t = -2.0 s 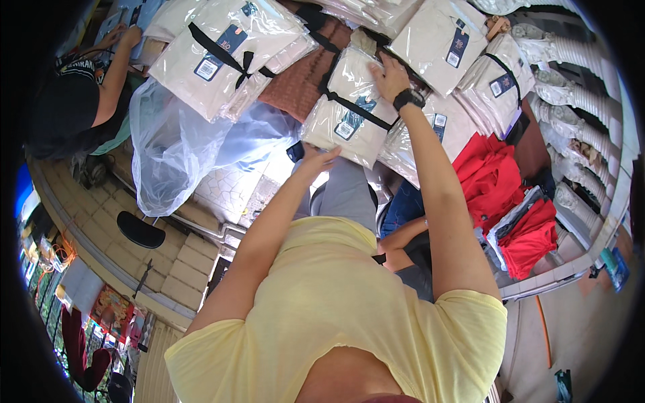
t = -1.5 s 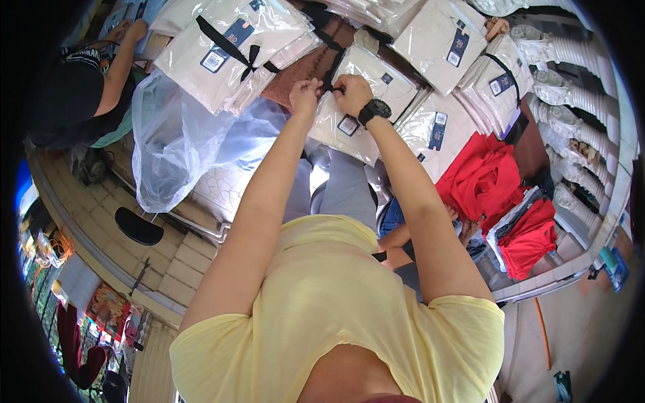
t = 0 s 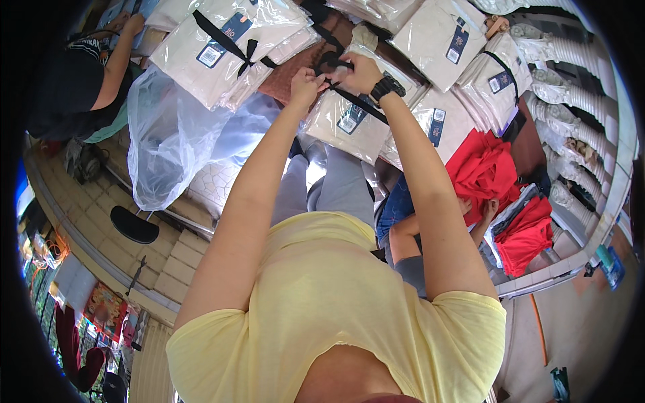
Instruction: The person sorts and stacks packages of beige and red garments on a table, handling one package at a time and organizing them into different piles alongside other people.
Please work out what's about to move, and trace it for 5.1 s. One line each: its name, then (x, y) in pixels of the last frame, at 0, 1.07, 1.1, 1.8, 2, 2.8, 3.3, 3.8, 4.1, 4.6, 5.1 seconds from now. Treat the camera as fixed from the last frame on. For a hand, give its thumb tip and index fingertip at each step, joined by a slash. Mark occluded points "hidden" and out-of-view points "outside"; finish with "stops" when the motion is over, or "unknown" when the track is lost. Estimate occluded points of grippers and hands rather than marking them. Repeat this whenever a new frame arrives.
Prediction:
black fabric tie: (341, 91) (323, 82) (324, 82) (331, 78) (337, 78) (329, 80) (327, 81) (326, 81) (334, 80) (339, 81) (341, 79)
left hand: (323, 76)/(317, 73) (315, 83)/(311, 83) (315, 82)/(311, 82) (325, 81)/(320, 76) (329, 75)/(327, 73) (321, 82)/(330, 66) (323, 71)/(320, 62) (325, 68)/(324, 63) (326, 70)/(328, 66) (315, 67)/(317, 62) (332, 73)/(326, 79)
right hand: (343, 69)/(344, 61) (333, 86)/(335, 80) (332, 84)/(334, 78) (327, 66)/(332, 62) (330, 66)/(333, 63) (340, 72)/(339, 68) (340, 86)/(337, 81) (334, 90)/(333, 82) (337, 87)/(340, 82) (346, 87)/(350, 83) (345, 88)/(349, 84)

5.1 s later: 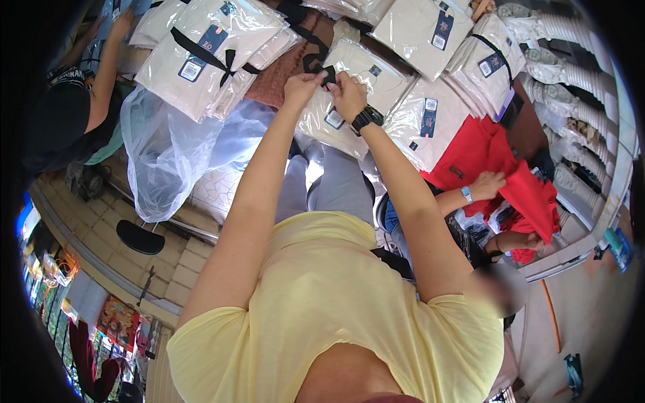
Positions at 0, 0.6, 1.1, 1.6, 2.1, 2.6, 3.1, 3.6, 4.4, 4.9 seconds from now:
black fabric tie: (329, 78) (337, 85) (335, 87) (333, 88) (327, 86) (330, 86) (342, 86) (349, 88) (340, 89) (340, 90)
left hand: (318, 73)/(313, 79) (316, 73)/(310, 76) (313, 75)/(307, 78) (312, 72)/(306, 79) (310, 70)/(305, 75) (309, 69)/(304, 74) (311, 63)/(308, 66) (319, 69)/(321, 69) (318, 78)/(318, 65) (317, 73)/(317, 65)
right hand: (332, 86)/(336, 83) (349, 92)/(348, 80) (346, 94)/(345, 84) (346, 96)/(338, 83) (335, 92)/(333, 90) (340, 90)/(342, 91) (339, 53)/(338, 55) (311, 58)/(314, 51) (321, 67)/(323, 62) (323, 64)/(326, 59)

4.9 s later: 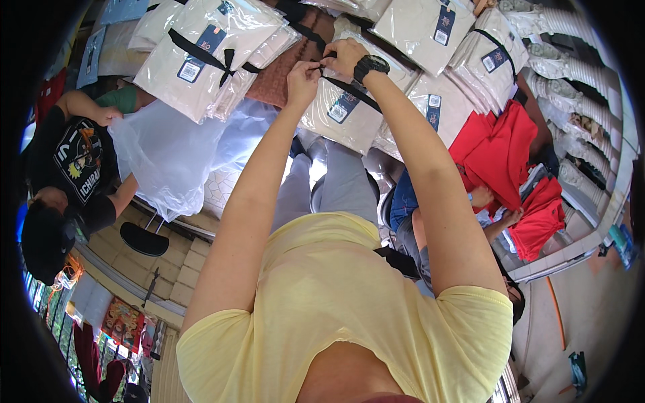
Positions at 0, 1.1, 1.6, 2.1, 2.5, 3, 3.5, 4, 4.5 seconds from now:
black fabric tie: (343, 87) (341, 89) (337, 87) (344, 95) (348, 94) (346, 95) (350, 94) (320, 80) (317, 80)
small thread snips: hidden hidden hidden hidden hidden (380, 44) (368, 40) (322, 69) hidden
left hand: (319, 70)/(318, 62) (313, 80)/(309, 73) (310, 87)/(311, 83) (318, 67)/(313, 68) (312, 65)/(309, 60) (311, 76)/(308, 64) (311, 76)/(309, 64) (313, 81)/(312, 64) (317, 77)/(317, 63)
right hand: (324, 61)/(327, 55) (325, 59)/(328, 53) (324, 44)/(325, 38) (389, 51)/(397, 58) (393, 53)/(401, 55) (375, 48)/(384, 45) (366, 41)/(367, 37) (321, 74)/(326, 70) (314, 76)/(321, 72)

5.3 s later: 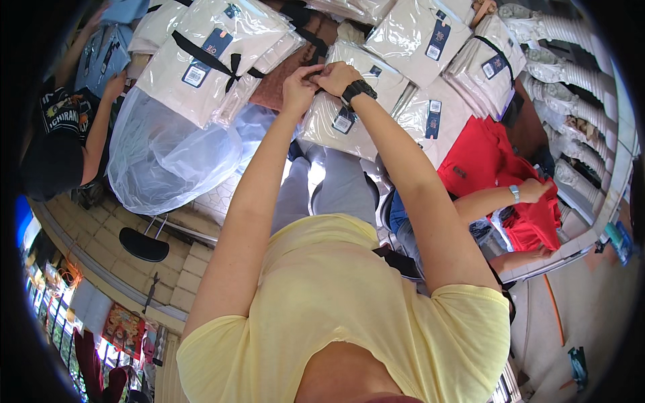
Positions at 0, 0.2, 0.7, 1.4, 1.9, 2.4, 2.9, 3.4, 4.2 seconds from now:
tied bundle of bagged beige garments: (353, 102) (353, 102) (353, 102) (353, 102) (353, 102) (354, 101) (335, 129) (361, 104) (308, 82)
black fabric tie: (324, 90) (323, 90) (332, 94) (331, 93) (338, 95) (353, 100) (334, 132) (328, 117) (316, 85)
left hand: (319, 84)/(320, 67) (318, 85)/(319, 68) (321, 87)/(323, 68) (317, 86)/(316, 66) (323, 86)/(320, 64) (334, 107)/(314, 93) (326, 152)/(320, 127) (326, 130)/(312, 80) (282, 79)/(262, 50)
right hand: (315, 81)/(324, 78) (314, 82)/(323, 78) (313, 81)/(325, 78) (314, 82)/(326, 77) (312, 80)/(326, 78) (383, 119)/(389, 119) (361, 131)/(376, 124) (373, 117)/(381, 96) (362, 105)/(376, 102)

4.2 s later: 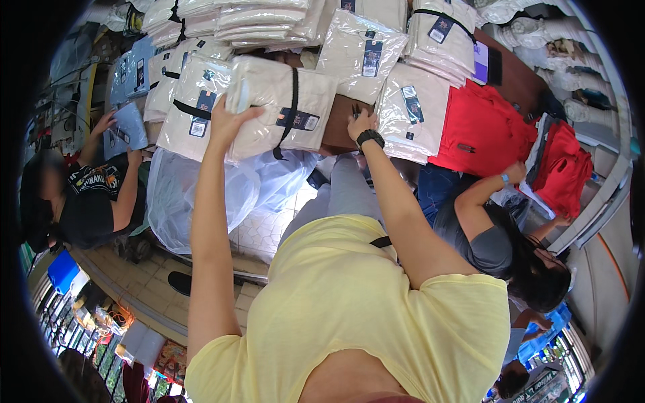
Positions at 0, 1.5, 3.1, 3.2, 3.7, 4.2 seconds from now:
tied bundle of bagged beige garments: (280, 108) (261, 197) (181, 69) (183, 68) (178, 68) (178, 68)
black fabric tie: (292, 109) (256, 200) (182, 66) (185, 64) (179, 67) (179, 67)
bagged beige garment: (361, 56) (361, 56) (349, 82) (350, 82) (345, 82) (319, 96)
small thread snips: (356, 110) (369, 111) stops
left hand: (259, 112)/(241, 95) (225, 221)/(239, 206) (166, 93)/(151, 123) (168, 93)/(150, 120) (315, 92)/(304, 83) (303, 110)/(296, 102)
right hand: (349, 115)/(363, 109) (299, 169)/(297, 149) (364, 113)/(375, 100) (369, 113)/(380, 100) (355, 134)/(359, 128) (359, 135)/(359, 132)

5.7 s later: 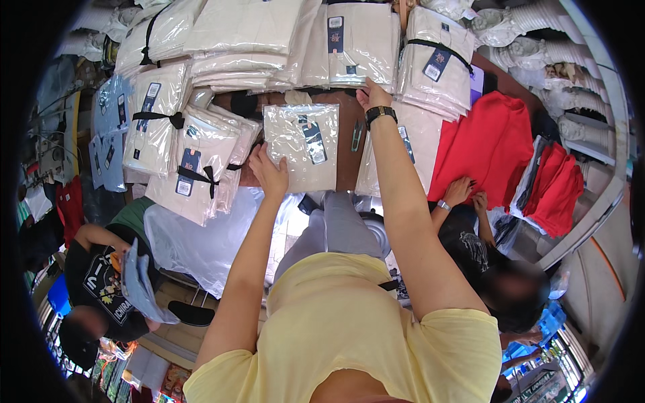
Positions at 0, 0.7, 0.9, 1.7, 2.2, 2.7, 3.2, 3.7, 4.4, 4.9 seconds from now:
bagged beige garment: (361, 45) (386, 62) (394, 127) (300, 158) (301, 156) hidden hidden hidden hidden hidden
bagged beige garment: hidden (341, 27) (341, 27) (362, 50) (364, 56) (307, 161) (302, 157) (299, 159) (276, 163) (281, 157)
bagged beige garment: hidden hidden hidden hidden hidden (367, 50) (367, 50) (365, 50) (317, 163) (334, 164)
left hand: (282, 159)/(266, 144) (303, 151)/(296, 133) (319, 148)/(301, 116) (288, 164)/(285, 159) (289, 162)/(285, 159) (266, 150)/(277, 145) (287, 165)/(280, 152) (286, 166)/(279, 154) (283, 163)/(276, 150) (279, 171)/(275, 151)
right hand: (367, 76)/(368, 83) (412, 75)/(421, 68) (419, 125)/(422, 110) (366, 70)/(362, 79) (370, 74)/(369, 69) (332, 188)/(327, 181) (345, 178)/(358, 171) (367, 63)/(363, 69) (344, 184)/(345, 170) (368, 179)/(369, 155)

